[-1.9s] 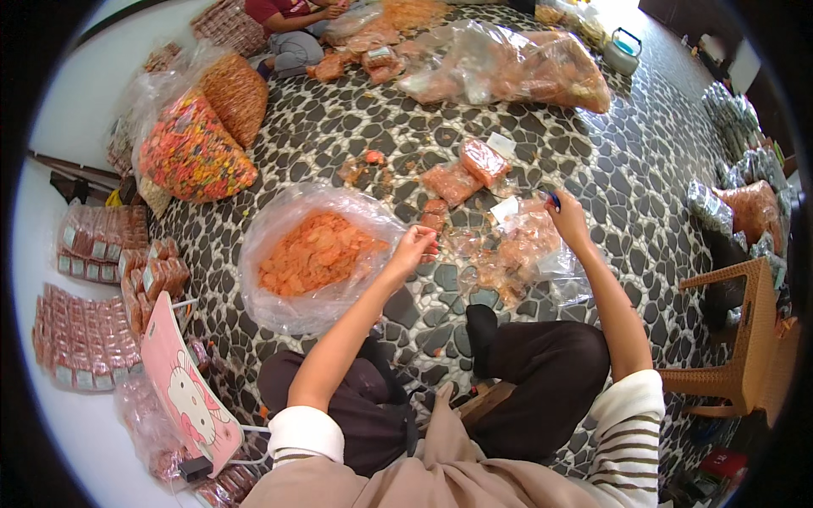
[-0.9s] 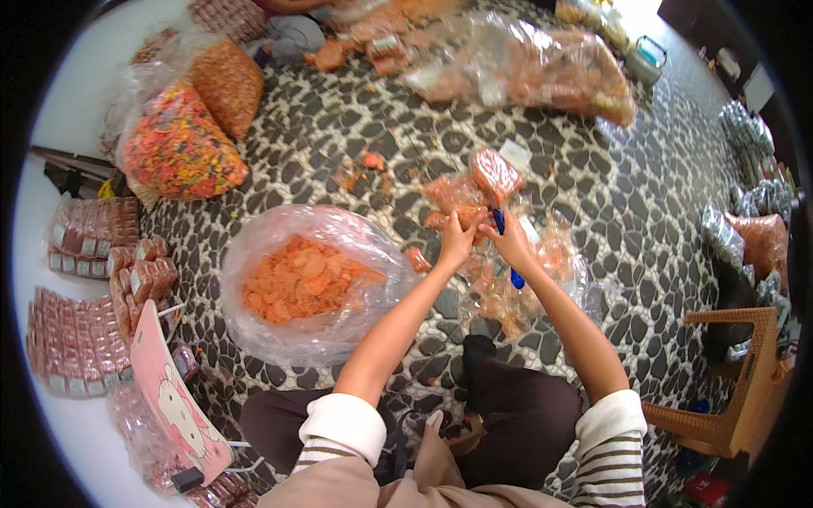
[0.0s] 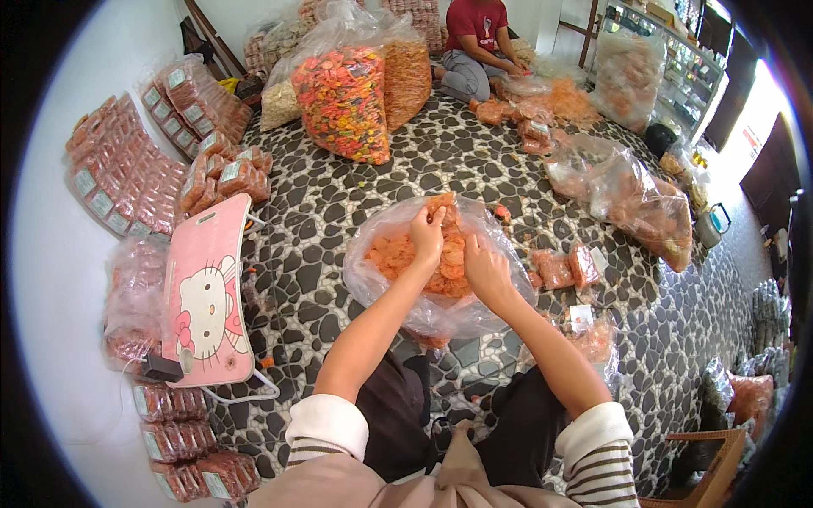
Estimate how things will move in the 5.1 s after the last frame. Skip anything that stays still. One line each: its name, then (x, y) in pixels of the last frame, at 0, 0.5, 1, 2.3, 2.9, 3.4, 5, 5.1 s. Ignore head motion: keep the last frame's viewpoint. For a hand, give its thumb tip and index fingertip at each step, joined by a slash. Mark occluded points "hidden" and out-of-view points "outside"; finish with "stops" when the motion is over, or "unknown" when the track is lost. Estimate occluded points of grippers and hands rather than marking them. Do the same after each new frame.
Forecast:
blue-handled knife: (467, 239) (495, 239) (502, 234) (489, 255) (479, 260) (493, 240) (503, 264) (503, 264)
small packet of orange crackers: (442, 210) (463, 228) (473, 238) (465, 248) (455, 251) (461, 244) (475, 261) (474, 261)
left hand: (442, 205)/(440, 208) (468, 225)/(465, 221) (480, 236)/(473, 229) (458, 229)/(457, 229) (448, 236)/(442, 241) (446, 228)/(445, 238) (468, 252)/(462, 254) (468, 252)/(461, 254)
right hand: (470, 251)/(474, 248) (478, 236)/(490, 226) (496, 237)/(504, 234) (477, 255)/(479, 257) (463, 257)/(472, 248) (477, 243)/(484, 242) (486, 261)/(485, 264) (487, 261)/(486, 264)

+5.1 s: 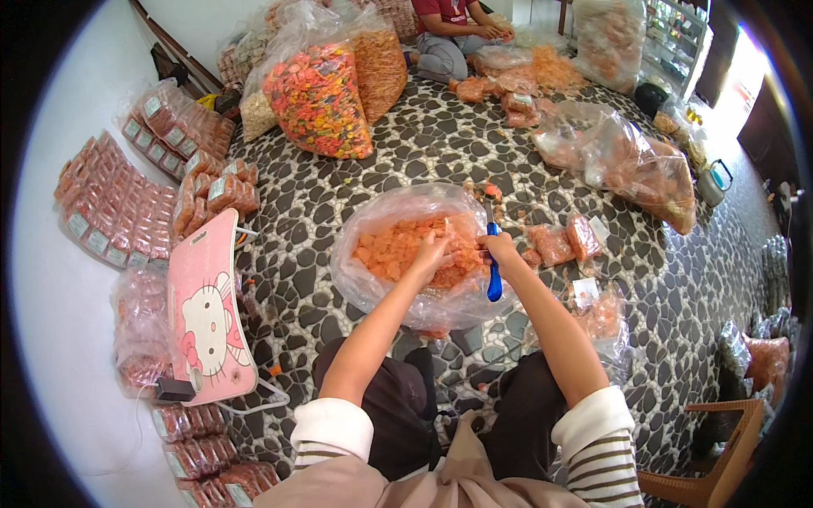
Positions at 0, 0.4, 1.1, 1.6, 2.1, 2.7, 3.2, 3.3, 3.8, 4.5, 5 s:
blue-handled knife: (493, 241) (495, 238) (587, 277) (543, 297) (556, 272) (477, 220) (472, 234) (473, 235) (465, 228) (478, 227) (473, 225)
small packet of orange crackers: (462, 241) (469, 251) (577, 284) hidden hidden hidden hidden hidden hidden hidden hidden
small packet of orange crackers: hidden hidden hidden hidden (538, 254) (436, 207) (420, 215) (418, 215) (423, 218) (418, 217) (445, 232)
left hand: (454, 233)/(449, 235) (456, 243)/(451, 238) (518, 281)/(516, 264) (502, 289)/(509, 280) (545, 255)/(533, 261) (429, 206)/(432, 205) (417, 217)/(412, 216) (414, 216)/(410, 214) (412, 212)/(406, 207) (404, 212)/(404, 211) (455, 232)/(445, 219)
right hand: (476, 240)/(475, 243) (483, 237)/(485, 240) (583, 279)/(586, 279) (542, 299)/(543, 297) (543, 268)/(544, 265) (463, 219)/(470, 215) (454, 227)/(444, 214) (455, 228)/(445, 215) (464, 230)/(461, 221) (470, 233)/(475, 224) (461, 229)/(469, 225)

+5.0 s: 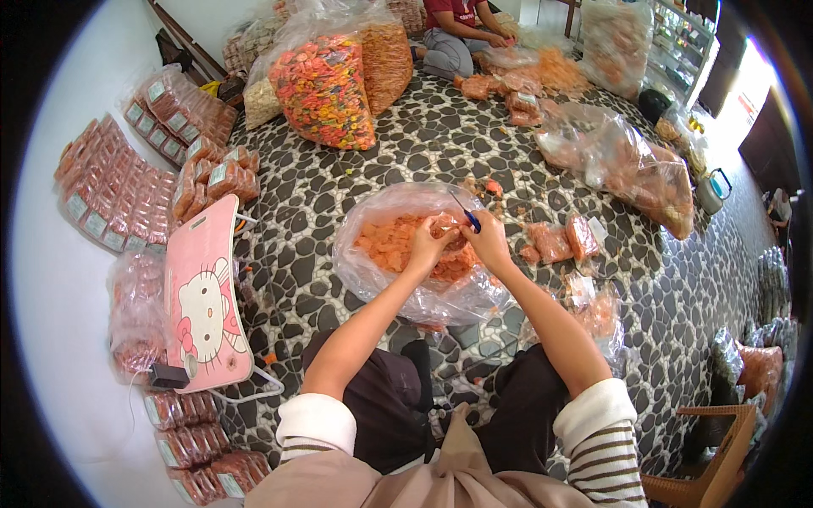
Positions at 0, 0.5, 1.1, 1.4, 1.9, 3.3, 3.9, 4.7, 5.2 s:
blue-handled knife: (475, 224) (490, 223) (469, 220) (482, 224) (472, 219) (482, 210) (483, 211) (489, 225) (492, 224)
small packet of orange crackers: (447, 230) (457, 233) (447, 231) (453, 232) (448, 231) (450, 228) (454, 228) (459, 229) (466, 234)
left hand: (457, 230)/(447, 217) (451, 227)/(440, 218) (461, 239)/(445, 222) (451, 231)/(444, 221) (442, 227)/(441, 220) (441, 218)/(437, 218) (443, 221)/(438, 221) (450, 233)/(448, 223) (458, 229)/(456, 224)
right hand: (464, 227)/(471, 224) (477, 217)/(483, 215) (461, 223)/(467, 218) (466, 220)/(468, 220) (458, 222)/(461, 217) (463, 218)/(469, 216) (464, 219)/(470, 217) (472, 217)/(474, 220) (473, 220)/(476, 223)

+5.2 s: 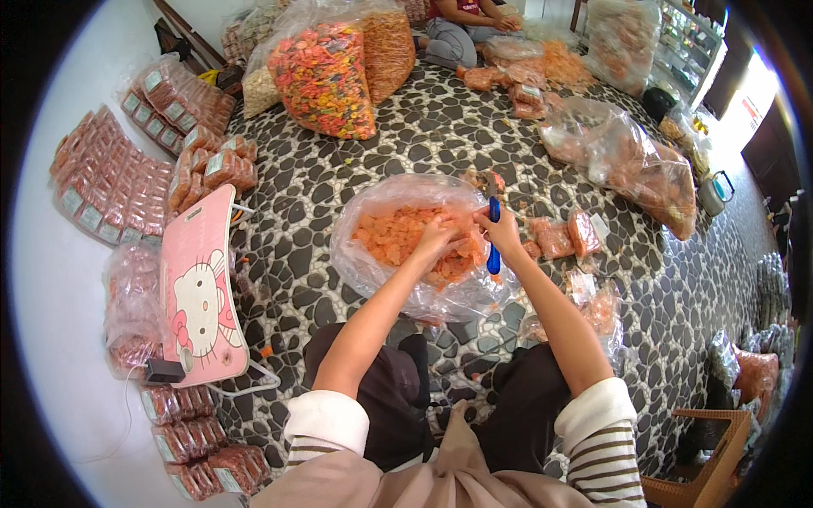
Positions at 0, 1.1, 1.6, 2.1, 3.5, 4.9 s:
blue-handled knife: (494, 218) (508, 223) (542, 215) (532, 249) (557, 286) (478, 199)
small packet of orange crackers: (467, 229) (479, 228) (519, 219) hidden hidden hidden
small packet of orange crackers: (532, 250) (532, 250) (532, 250) hidden (514, 257) (443, 192)
left hand: (459, 223)/(457, 217) (464, 228)/(470, 233) (445, 241)/(438, 229) (425, 271)/(423, 269) (525, 266)/(523, 256) (444, 191)/(434, 180)
right hand: (475, 214)/(478, 217) (491, 221)/(494, 222) (531, 223)/(538, 215) (520, 246)/(523, 249) (555, 281)/(557, 286) (460, 199)/(471, 194)

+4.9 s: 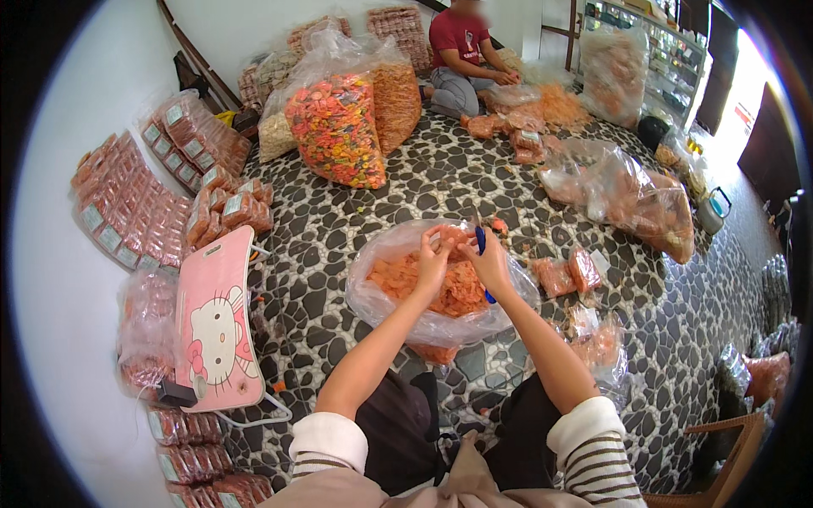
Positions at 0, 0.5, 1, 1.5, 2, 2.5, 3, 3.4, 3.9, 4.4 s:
blue-handled knife: (481, 244) (481, 242) (469, 258) (467, 260) (479, 252) (479, 246) (485, 254) (625, 290) (602, 331) (581, 319)
small packet of orange crackers: (450, 239) (454, 259) (448, 262) (445, 264) (454, 256) (451, 252) (454, 261) (599, 290) (583, 345) hidden
left hand: (451, 238)/(441, 228) (454, 252)/(447, 246) (438, 243)/(427, 243) (429, 253)/(438, 253) (447, 255)/(445, 252) (441, 251)/(434, 247) (444, 261)/(442, 257) (524, 299)/(525, 295) (567, 320)/(566, 315) (545, 295)/(554, 277)
right hand: (465, 245)/(475, 240) (472, 245)/(480, 240) (457, 253)/(462, 252) (456, 260)/(455, 255) (461, 252)/(457, 250) (462, 246)/(465, 246) (467, 259)/(471, 254) (610, 292)/(615, 289) (601, 329)/(601, 331) (578, 317)/(577, 320)

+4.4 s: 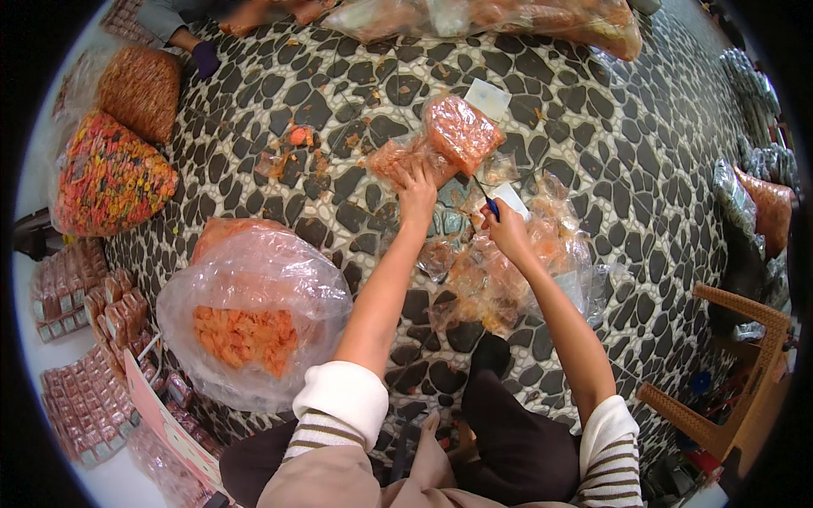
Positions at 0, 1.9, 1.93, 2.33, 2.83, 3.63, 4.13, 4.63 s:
blue-handled knife: (493, 208) (369, 303) (360, 306) (324, 315) (408, 278) (456, 263) (507, 210) (488, 208)
medium clear pack of orange crackers: (409, 160) (318, 339) (319, 321) (295, 277) (257, 262) (280, 261) (297, 220) (393, 247)
left hand: (422, 189)/(421, 158) (242, 258)/(266, 257) (230, 255)/(254, 255) (201, 230)/(224, 223) (163, 238)/(191, 231) (201, 209)/(219, 200) (190, 209)/(211, 195) (376, 180)/(378, 190)
right hand: (486, 210)/(487, 212) (360, 323)/(379, 296) (361, 326)/(384, 303) (344, 334)/(358, 317) (399, 296)/(412, 272) (410, 283)/(414, 268) (483, 222)/(491, 221) (451, 198)/(457, 190)

